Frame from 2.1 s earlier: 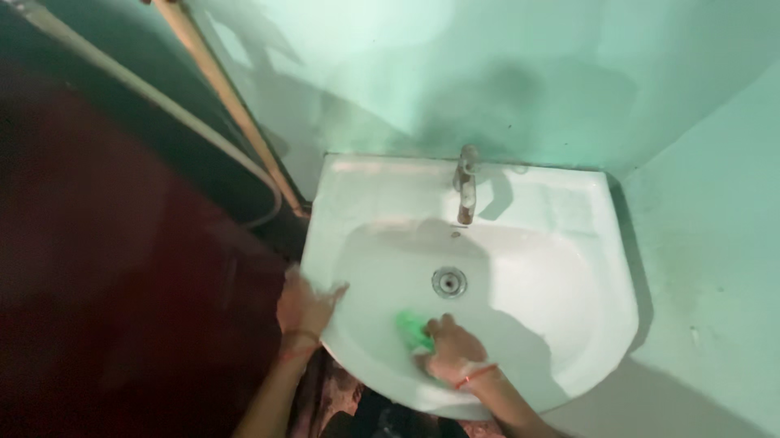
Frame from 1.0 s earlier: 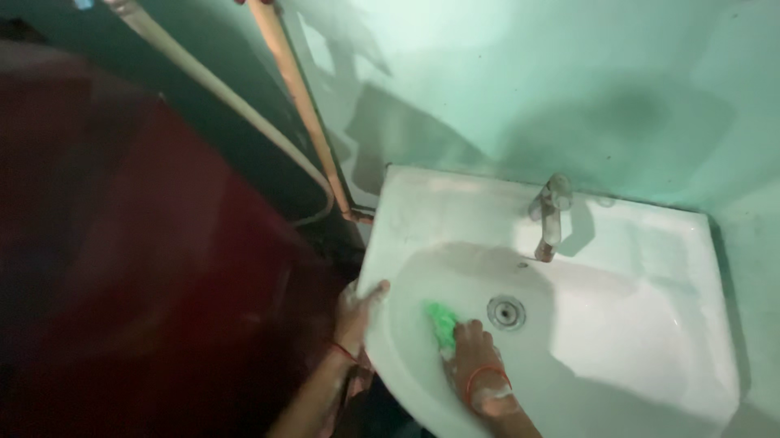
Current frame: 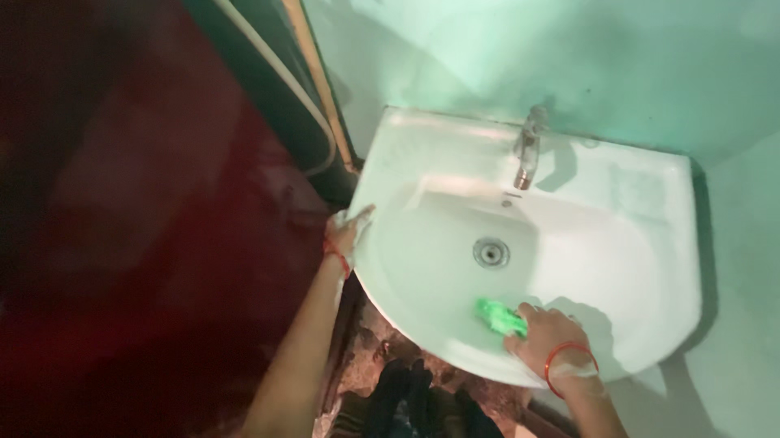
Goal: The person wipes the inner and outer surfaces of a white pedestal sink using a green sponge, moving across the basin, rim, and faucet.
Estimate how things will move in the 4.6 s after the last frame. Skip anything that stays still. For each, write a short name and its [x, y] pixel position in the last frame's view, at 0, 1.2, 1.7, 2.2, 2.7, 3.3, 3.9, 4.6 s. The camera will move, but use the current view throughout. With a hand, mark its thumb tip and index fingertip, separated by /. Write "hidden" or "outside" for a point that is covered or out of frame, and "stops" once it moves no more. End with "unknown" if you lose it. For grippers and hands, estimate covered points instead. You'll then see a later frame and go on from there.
green sponge: [502, 319] [609, 377] [544, 399] [687, 344] [701, 346] [691, 255] [684, 195] [700, 173]
left hand: [359, 207]/[348, 204] [402, 335]/[416, 321] [491, 365]/[493, 356] [512, 400]/[516, 353] [672, 391]/[711, 363] [657, 271]/[689, 240] [616, 198]/[597, 160] [434, 197]/[423, 154]
right hand: [510, 337]/[523, 318] [608, 378]/[605, 360] [549, 385]/[534, 368] [689, 340]/[657, 322] [571, 338]/[560, 318] [673, 299]/[682, 282] [675, 207]/[681, 207] [693, 175]/[709, 201]

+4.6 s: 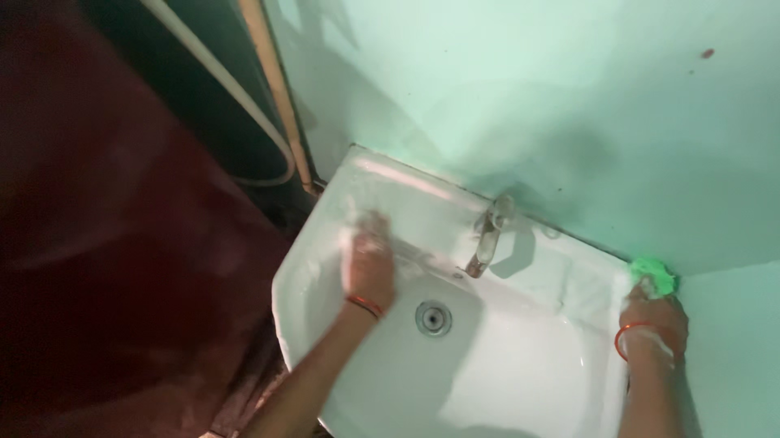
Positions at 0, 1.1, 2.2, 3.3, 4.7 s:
green sponge: [652, 277] [596, 321] [488, 330] [523, 395] [546, 430]
left hand: [385, 259]/[379, 213] [349, 264]/[335, 223] [376, 357]/[373, 312] [371, 298]/[380, 285] outside
right hand: [645, 279]/[657, 306] [569, 348]/[605, 334] [486, 335]/[504, 332] [496, 415]/[502, 370] outside/[539, 433]

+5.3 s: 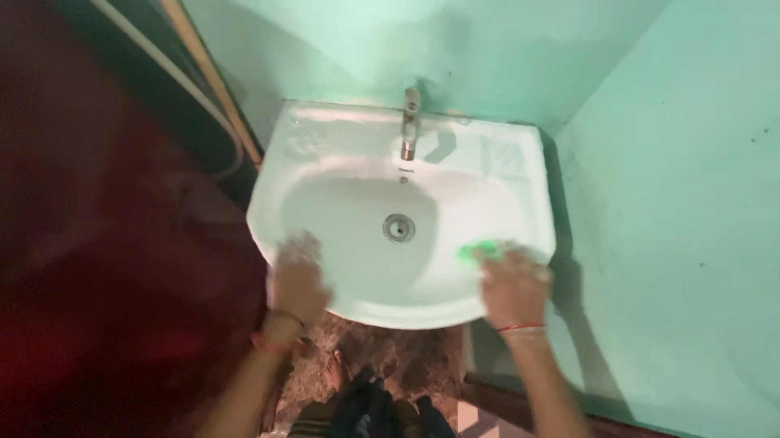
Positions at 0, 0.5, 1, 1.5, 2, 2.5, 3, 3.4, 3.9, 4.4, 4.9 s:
green sponge: [484, 253] [312, 280] [437, 221] [461, 210] [385, 145] [398, 209] [346, 205] [407, 227] [439, 220] [475, 216] [383, 293]
left hand: [323, 272]/[312, 230] [285, 219]/[259, 186] [287, 201]/[260, 158] [281, 193]/[257, 159] [278, 190]/[249, 151] [380, 202]/[391, 182] [318, 177]/[335, 119] [328, 183]/[338, 121] [332, 177]/[338, 126] [323, 180]/[337, 139] [332, 216]/[329, 185]
right hand: [489, 275]/[477, 247] [323, 307]/[309, 283] [437, 245]/[446, 220] [461, 229]/[473, 212] [391, 166]/[411, 152] [382, 220]/[391, 218] [367, 221]/[371, 211] [404, 231]/[410, 237] [450, 231]/[458, 225] [485, 231]/[494, 223] [408, 296]/[407, 289]

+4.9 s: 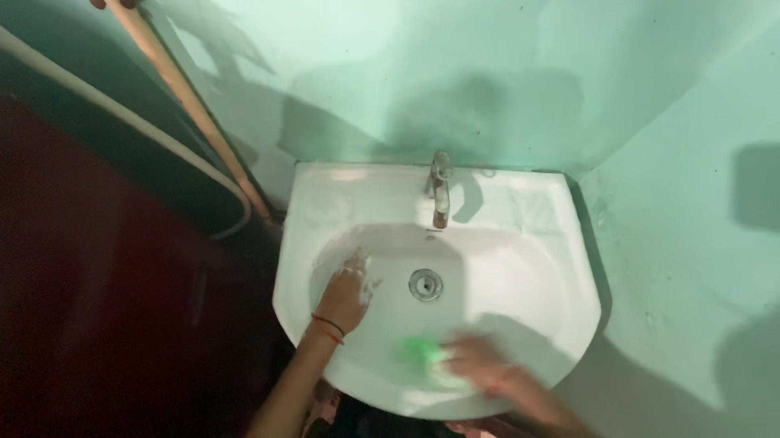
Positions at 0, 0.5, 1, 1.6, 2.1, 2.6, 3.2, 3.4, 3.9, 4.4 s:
green sponge: [422, 355] [411, 247] [498, 189] [519, 185] [551, 231] [471, 230] [414, 319] [487, 269] [512, 293] [395, 367]
left hand: [372, 282]/[368, 249] [370, 298]/[370, 272] [361, 255]/[325, 221] [399, 203]/[387, 166] [322, 278]/[302, 250] [369, 241]/[381, 190] [322, 273]/[334, 235] [362, 234]/[367, 191] [362, 306]/[372, 276] [299, 253]/[327, 241]
right hand: [449, 360]/[445, 349] [451, 262]/[441, 237] [497, 198]/[508, 179] [523, 197]/[530, 196] [558, 250]/[564, 244] [505, 232]/[505, 220] [442, 313]/[440, 306] [499, 286]/[503, 272] [531, 321]/[532, 303] [424, 370]/[404, 363]

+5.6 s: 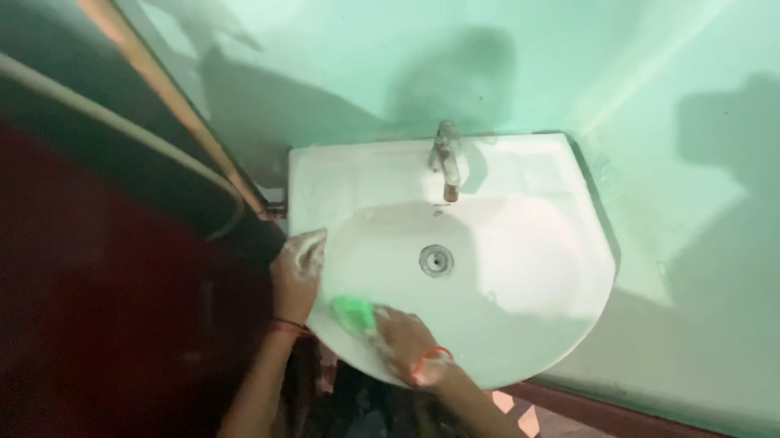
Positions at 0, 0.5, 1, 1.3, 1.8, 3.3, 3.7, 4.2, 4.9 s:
green sponge: [353, 314] [357, 298] [424, 253] [430, 267] [373, 257] [543, 177] [462, 171] [465, 167] [535, 183]
left hand: [317, 253]/[320, 234] [328, 270]/[338, 246] [325, 273]/[330, 237] [321, 270]/[329, 235] [321, 267]/[331, 236] [377, 220]/[344, 168] [418, 215]/[416, 168] [424, 224]/[407, 157] [374, 215]/[344, 182]
right hand: [384, 343]/[386, 331] [401, 330]/[403, 304] [430, 291]/[430, 258] [432, 291]/[429, 266] [377, 281]/[375, 260] [509, 223]/[536, 169] [447, 217]/[458, 168] [455, 214]/[459, 166] [504, 221]/[520, 170]

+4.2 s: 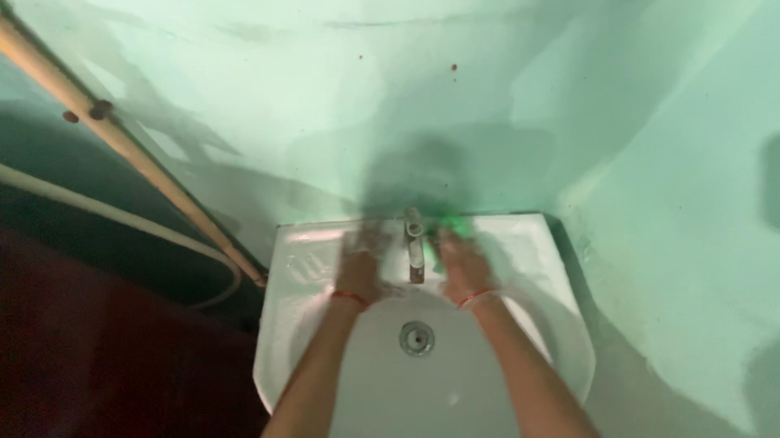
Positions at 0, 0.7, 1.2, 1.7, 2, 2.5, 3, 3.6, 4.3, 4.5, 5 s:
green sponge: [448, 236] [518, 253] [460, 251] [430, 253] [531, 245] [424, 330] [488, 310] [491, 296] [435, 362] [372, 403] [495, 406]
left hand: [405, 295]/[389, 228] [358, 284]/[330, 253] [378, 280]/[379, 252] [389, 289]/[390, 243] [347, 297]/[308, 249] [328, 327]/[298, 282] outside/[353, 437] outside/[412, 410] [367, 430]/[373, 418] [321, 333]/[326, 296] outside
right hand: [439, 283]/[442, 236] [488, 291]/[503, 240] [456, 300]/[448, 256] [434, 293]/[422, 255] [500, 294]/[519, 238] [414, 381]/[414, 351] [496, 330]/[490, 307] [497, 317]/[498, 306] [452, 379]/[449, 349] [385, 433]/[369, 386] [509, 425]/[499, 389]

